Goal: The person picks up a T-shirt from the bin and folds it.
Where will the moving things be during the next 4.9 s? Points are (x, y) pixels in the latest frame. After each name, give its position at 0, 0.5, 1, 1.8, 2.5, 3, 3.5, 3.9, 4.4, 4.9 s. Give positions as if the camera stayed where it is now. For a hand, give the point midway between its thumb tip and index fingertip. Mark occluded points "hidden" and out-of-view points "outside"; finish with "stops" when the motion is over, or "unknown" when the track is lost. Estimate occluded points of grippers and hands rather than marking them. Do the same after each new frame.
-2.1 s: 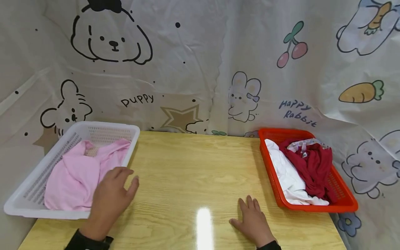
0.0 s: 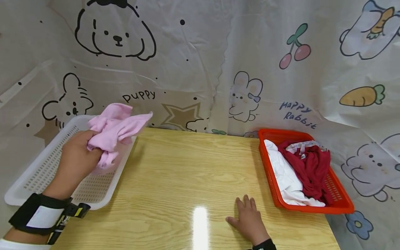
pink T-shirt: (114, 132) (189, 185) (193, 196) (188, 202) (192, 205) (189, 200) (192, 194) (193, 193) (194, 182) (195, 171)
left hand: (101, 143) (178, 192) (187, 211) (167, 187) (154, 190) (145, 193) (151, 183) (171, 161) (165, 158) (160, 141)
right hand: (227, 206) (226, 205) (226, 205) (207, 193) (230, 193) (237, 189) (239, 184) (241, 179) (237, 167) (241, 153)

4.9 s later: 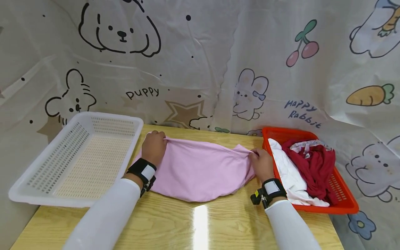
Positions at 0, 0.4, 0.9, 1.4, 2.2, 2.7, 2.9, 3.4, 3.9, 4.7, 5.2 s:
pink T-shirt: (200, 169) (199, 172) (198, 182) (196, 182) (195, 181) (197, 183) (197, 183) (196, 183) (196, 188) (205, 148) (204, 170)
left hand: (163, 139) (159, 150) (158, 203) (161, 168) (153, 166) (154, 167) (154, 167) (155, 165) (149, 165) (150, 122) (151, 178)
right hand: (245, 152) (252, 160) (244, 210) (233, 172) (237, 172) (246, 162) (245, 160) (233, 160) (237, 169) (259, 127) (264, 173)

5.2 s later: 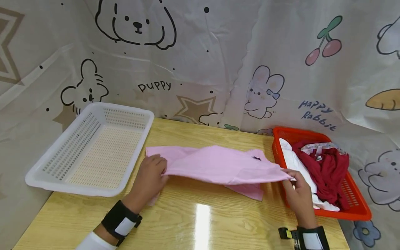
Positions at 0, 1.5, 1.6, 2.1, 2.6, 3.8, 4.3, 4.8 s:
pink T-shirt: (214, 167) (207, 173) (207, 170) (206, 169) (208, 153) (208, 183) (207, 182) (205, 193)
left hand: (161, 172) (172, 157) (173, 154) (171, 178) (173, 164) (165, 193) (173, 145) (166, 151)
right hand: (275, 173) (238, 166) (238, 163) (240, 175) (242, 164) (239, 207) (240, 157) (243, 163)

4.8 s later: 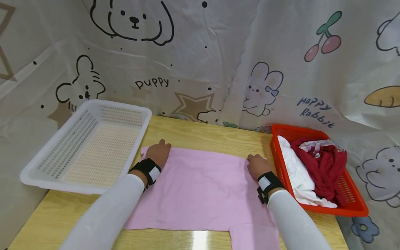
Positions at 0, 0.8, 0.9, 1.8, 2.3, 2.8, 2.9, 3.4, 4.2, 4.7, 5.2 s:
pink T-shirt: (204, 191) (205, 194) (205, 194) (205, 196) (206, 197) (207, 197) (206, 197) (209, 198) (210, 196) (210, 185) (207, 172)
left hand: (164, 149) (157, 184) (155, 192) (160, 193) (160, 193) (156, 193) (156, 191) (155, 194) (150, 182) (150, 150) (160, 118)
right hand: (241, 161) (251, 196) (250, 207) (235, 178) (241, 200) (249, 196) (254, 192) (270, 175) (276, 167) (274, 148) (265, 123)

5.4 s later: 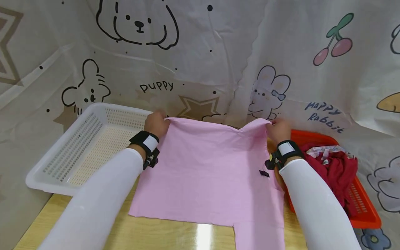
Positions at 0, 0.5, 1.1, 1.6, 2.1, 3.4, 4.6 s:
pink T-shirt: (211, 175) (212, 177) (212, 175) (211, 163) (213, 159) (213, 172) (209, 163)
left hand: (164, 120) (178, 149) (179, 182) (181, 163) (170, 175) (157, 187) (173, 176)
right hand: (261, 124) (242, 151) (237, 185) (236, 168) (249, 179) (267, 211) (249, 168)

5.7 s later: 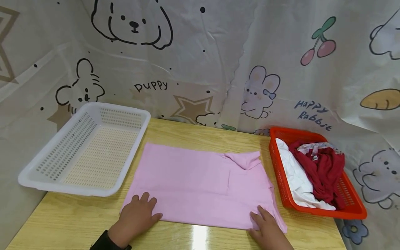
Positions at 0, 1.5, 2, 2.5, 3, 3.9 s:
pink T-shirt: (202, 187) (205, 186) (205, 198) (206, 199) (205, 197) (207, 172)
left hand: (155, 206) (163, 147) (150, 168) (140, 192) (165, 197) (174, 175)
right hand: (243, 217) (253, 138) (259, 175) (246, 230) (239, 207) (241, 173)

